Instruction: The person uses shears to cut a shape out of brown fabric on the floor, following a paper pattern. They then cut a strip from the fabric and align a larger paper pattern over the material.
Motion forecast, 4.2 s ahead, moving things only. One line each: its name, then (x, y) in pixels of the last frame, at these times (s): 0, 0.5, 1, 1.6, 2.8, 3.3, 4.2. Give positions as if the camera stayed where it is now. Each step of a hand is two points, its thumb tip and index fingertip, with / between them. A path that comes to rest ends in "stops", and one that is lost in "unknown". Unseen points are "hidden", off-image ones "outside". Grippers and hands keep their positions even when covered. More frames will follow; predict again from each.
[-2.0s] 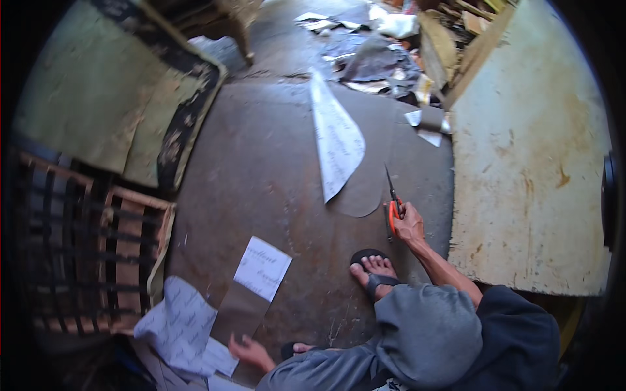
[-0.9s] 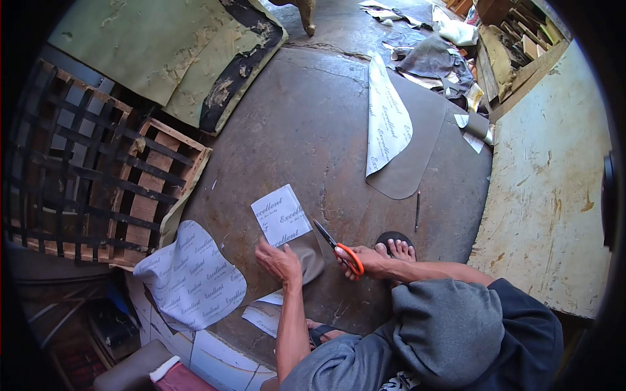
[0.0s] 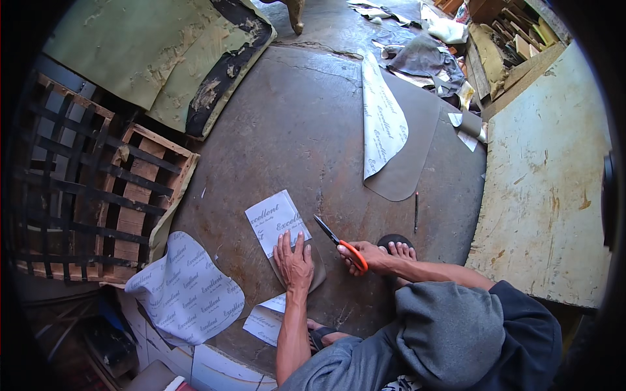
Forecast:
orange-handled shears: (343, 247) (348, 241) (345, 222) (364, 228) (346, 255) (343, 262) (346, 262)
brown fabric strip with white printed backing: (290, 250) (300, 264) (282, 269) (283, 275) (279, 276) (288, 287) (295, 289)
left hand: (307, 245)/(300, 231) (315, 242)/(309, 234) (313, 251)/(311, 239) (317, 256)/(317, 244) (300, 258)/(302, 243) (290, 265)/(290, 261) (288, 270)/(292, 261)
right hand: (339, 244)/(344, 256) (343, 240)/(353, 252) (353, 229)/(355, 213) (327, 236)/(335, 232) (312, 238)/(322, 240) (306, 231)/(318, 240) (303, 264)/(311, 255)

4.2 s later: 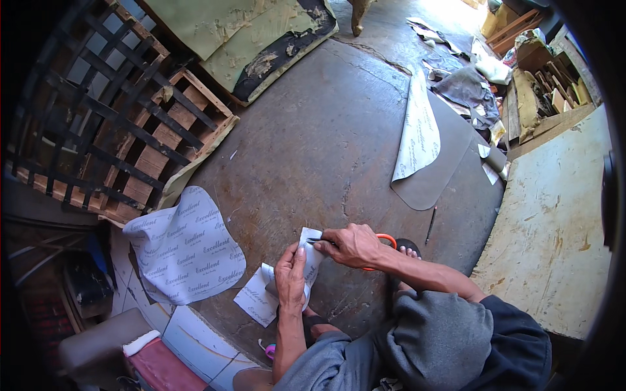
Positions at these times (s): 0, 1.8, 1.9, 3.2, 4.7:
orange-handled shears: (364, 248) (363, 262) (362, 262) (378, 200) (378, 200)
brown fabric strip with white printed backing: (301, 269) (305, 271) (305, 271) (299, 261) (315, 257)
left hand: (301, 247)/(306, 240) (303, 254)/(306, 245) (303, 253)/(306, 245) (289, 251)/(297, 252) (314, 258)/(312, 254)
right hand: (318, 243)/(326, 238) (320, 249)/(324, 246) (320, 249)/(324, 247) (309, 265)/(309, 261) (314, 228)/(317, 240)

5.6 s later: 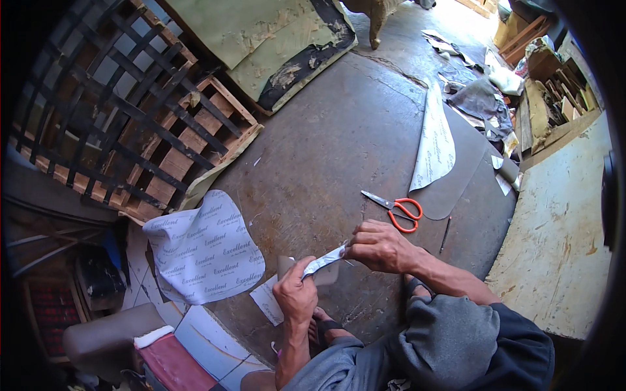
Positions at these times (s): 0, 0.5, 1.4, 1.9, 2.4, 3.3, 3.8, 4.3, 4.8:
orange-handled shears: (395, 208) (398, 212) (381, 269) (384, 273) (383, 274) (372, 293) (385, 265) stops
brown fabric strip with white printed backing: (318, 266) (319, 260) (312, 254) (319, 254) (320, 253) (326, 257) stops
left hand: (306, 269)/(309, 255) (310, 270)/(309, 253) (300, 271)/(299, 255) (307, 273)/(310, 255) (309, 272)/(310, 256) (322, 269)/(317, 258) (314, 263)/(321, 264) stops
right hand: (352, 257)/(348, 253) (377, 207)/(382, 197) (341, 256)/(350, 255) (335, 264)/(341, 262) (333, 267)/(339, 266) (330, 259)/(339, 271) (334, 265)/(339, 262) stops

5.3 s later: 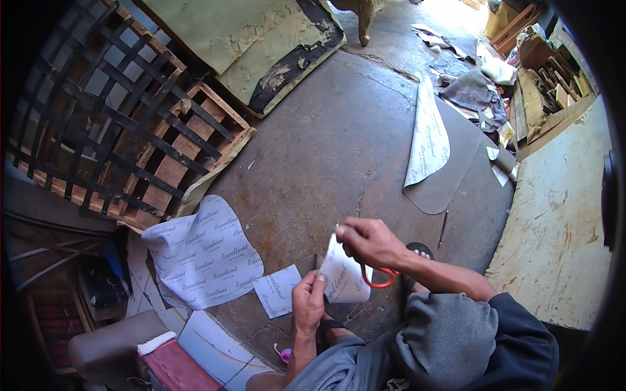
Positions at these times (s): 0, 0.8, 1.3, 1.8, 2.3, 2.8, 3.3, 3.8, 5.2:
orange-handled shears: (370, 266) (377, 246) (359, 259) (348, 279) (367, 236) (378, 252) (381, 251) (376, 255) (382, 256)
brown fabric strip with white printed backing: (337, 276) (312, 246) (291, 258) (280, 272) (320, 258) (313, 245) (314, 247) (319, 265) (321, 266)
left hand: (321, 273)/(330, 271) (312, 267)/(308, 250) (293, 252)/(281, 235) (250, 271)/(258, 249) (312, 262)/(304, 250) (298, 255)/(306, 253) (300, 256)/(305, 255) (302, 258)/(309, 260) (310, 268)/(311, 264)
right hand: (337, 231)/(342, 245) (338, 254)/(335, 245) (336, 254)/(327, 251) (324, 272)/(315, 269) (335, 263)/(333, 256) (320, 257)/(329, 253) (319, 255)/(332, 253) (320, 259)/(326, 258) (322, 262)/(330, 257)

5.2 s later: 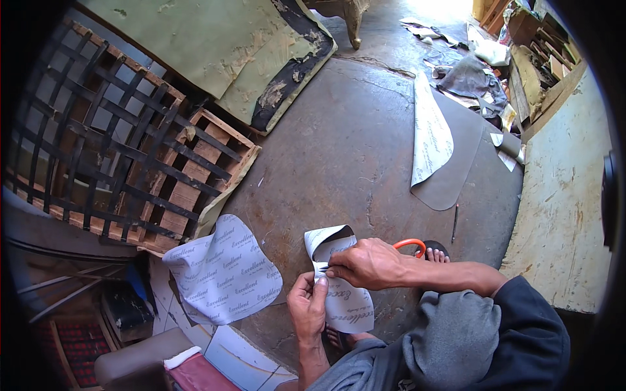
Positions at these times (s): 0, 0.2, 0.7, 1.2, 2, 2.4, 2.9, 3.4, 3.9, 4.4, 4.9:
orange-handled shears: (391, 259) (392, 257) (392, 257) (381, 234) (388, 266) (387, 268) (372, 252) (387, 261) (389, 261) (388, 261) (371, 270)
brown fabric strip with white printed backing: (333, 274) (333, 274) (333, 273) (338, 275) (332, 277) (332, 273) (337, 274) (332, 280) (332, 280) (333, 281) (337, 286)
left hand: (323, 277)/(323, 273) (324, 276)/(325, 272) (326, 276)/(327, 274) (334, 279)/(336, 281) (320, 279)/(322, 275) (321, 279)/(323, 276) (330, 282)/(334, 280) (320, 280)/(320, 275) unknown
right hand: (333, 270)/(340, 264) (334, 270)/(342, 265) (335, 270)/(340, 265) (371, 177)/(367, 196) (333, 272)/(334, 265) (330, 271)/(334, 267) (353, 197)/(351, 216) (333, 275)/(336, 269) (334, 275)/(335, 268) (333, 274)/(335, 268) (329, 238)/(334, 244)

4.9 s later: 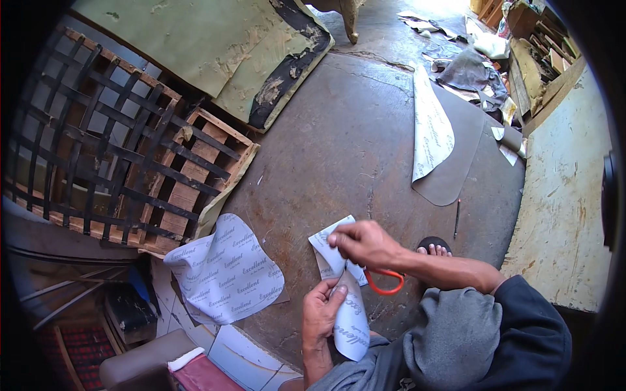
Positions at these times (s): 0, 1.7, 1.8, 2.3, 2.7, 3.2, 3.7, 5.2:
orange-handled shears: (377, 268) (401, 203) stops
brown fabric strip with white printed backing: (342, 283) (329, 274) (328, 274) (320, 257) (319, 259) (325, 270) (325, 272) (339, 247)
left hand: (340, 282)/(339, 277) (315, 274)/(314, 267) (305, 276)/(307, 267) (321, 294)/(293, 254) (302, 285)/(295, 257) (301, 283)/(316, 263) (295, 279)/(306, 252) (285, 274)/(293, 262)
right hand: (334, 235)/(339, 241) (333, 287)/(332, 276) (340, 293)/(323, 262) (322, 284)/(307, 253) (327, 305)/(306, 275) (325, 262)/(317, 250) (333, 241)/(332, 230) (369, 188)/(366, 192)

